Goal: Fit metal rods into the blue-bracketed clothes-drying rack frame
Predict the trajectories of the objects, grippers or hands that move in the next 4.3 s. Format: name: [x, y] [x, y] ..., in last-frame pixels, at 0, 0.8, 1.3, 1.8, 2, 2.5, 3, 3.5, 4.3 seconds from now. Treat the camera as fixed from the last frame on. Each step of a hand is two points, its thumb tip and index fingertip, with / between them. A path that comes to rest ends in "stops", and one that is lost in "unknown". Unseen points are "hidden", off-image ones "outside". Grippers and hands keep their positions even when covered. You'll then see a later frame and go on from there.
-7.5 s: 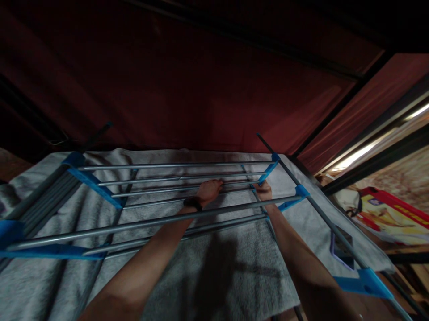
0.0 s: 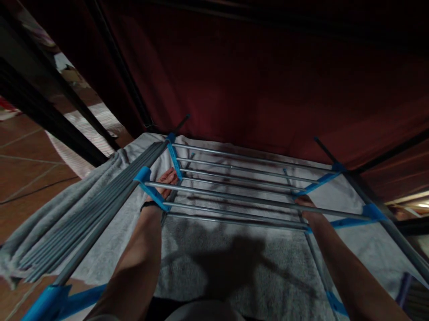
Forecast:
left hand: [176, 178]/[174, 170] [157, 187]/[155, 187] [165, 208]/[162, 202] unknown

